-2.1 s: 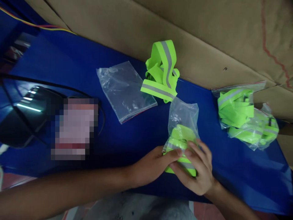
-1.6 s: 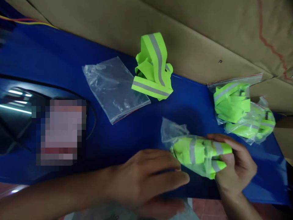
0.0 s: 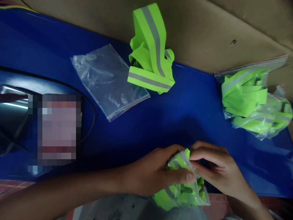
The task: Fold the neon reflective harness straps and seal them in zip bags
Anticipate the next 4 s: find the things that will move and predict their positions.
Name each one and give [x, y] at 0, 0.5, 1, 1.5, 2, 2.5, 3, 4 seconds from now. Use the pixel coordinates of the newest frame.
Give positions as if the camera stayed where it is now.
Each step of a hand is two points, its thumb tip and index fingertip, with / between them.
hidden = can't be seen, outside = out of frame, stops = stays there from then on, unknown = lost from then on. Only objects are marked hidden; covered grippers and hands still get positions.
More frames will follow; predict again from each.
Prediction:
clear zip bag with folded neon harness: [182, 182] [180, 180] [174, 158] [169, 159] [166, 157] [165, 156] [166, 159] [167, 159]
left hand: [198, 177]/[192, 163] [199, 186]/[192, 154] [182, 148]/[182, 131] [182, 151]/[181, 143] [172, 127]/[177, 135] [169, 125]/[173, 135] [171, 130]/[174, 138] [170, 129]/[173, 137]
right hand: [187, 165]/[187, 166] [183, 170]/[181, 162] [202, 180]/[194, 152] [215, 146]/[218, 147] [190, 145]/[190, 147] [193, 144]/[195, 146] [191, 147]/[193, 149] [192, 147]/[195, 147]

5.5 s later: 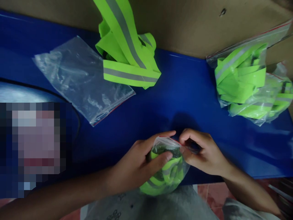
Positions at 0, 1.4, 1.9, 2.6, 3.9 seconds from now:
clear zip bag with folded neon harness: [165, 169] [162, 181] [162, 181] [177, 161] hidden
left hand: [171, 153]/[175, 132] [180, 168]/[174, 128] [181, 171]/[177, 130] [180, 186]/[180, 140] unknown
right hand: [182, 148]/[183, 148] [173, 153]/[176, 153] [174, 154]/[172, 153] [199, 133]/[199, 133] [191, 127]/[183, 123]

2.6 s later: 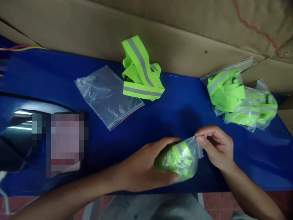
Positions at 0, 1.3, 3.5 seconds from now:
clear zip bag with folded neon harness: [179, 160] [65, 53] [194, 96]
left hand: [182, 179]/[181, 143] [57, 75]/[81, 71] unknown
right hand: [197, 136]/[197, 136] [190, 132]/[183, 129] [195, 114]/[206, 95]

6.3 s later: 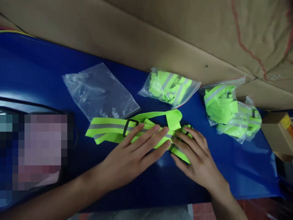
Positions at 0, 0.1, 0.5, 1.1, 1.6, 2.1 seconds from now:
neon reflective harness with black buckle: [144, 133] [142, 134] [142, 139] [138, 135] [135, 136] [136, 141]
left hand: [151, 153]/[169, 146] [155, 158]/[173, 149] [159, 158]/[169, 143] [154, 145]/[156, 135] [152, 142]/[147, 143] [159, 173]/[175, 185]
right hand: [173, 157]/[172, 143] [173, 164]/[170, 153] [184, 187]/[185, 168] [191, 151]/[193, 138] [197, 145]/[213, 131] unknown

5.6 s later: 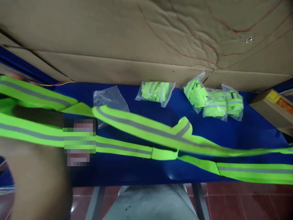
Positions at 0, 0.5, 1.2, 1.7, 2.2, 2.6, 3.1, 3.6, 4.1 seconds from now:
neon reflective harness with black buckle: hidden [153, 132] [170, 138] [163, 138] [163, 136] [161, 136] [160, 138] [175, 139] [165, 146]

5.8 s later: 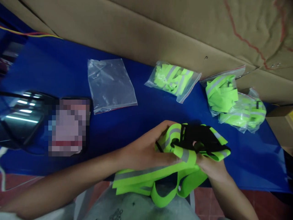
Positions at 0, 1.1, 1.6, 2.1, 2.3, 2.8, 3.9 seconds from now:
neon reflective harness with black buckle: [179, 159] [176, 158] [172, 157] [172, 159] [169, 159] [167, 161] [174, 151]
left hand: [184, 165]/[183, 131] [189, 174]/[184, 122] [177, 154]/[179, 136] [183, 170]/[188, 154] [185, 167]/[186, 142] [188, 161]/[184, 146] [181, 148]/[178, 126]
right hand: [183, 152]/[184, 146] [190, 151]/[184, 153] unknown

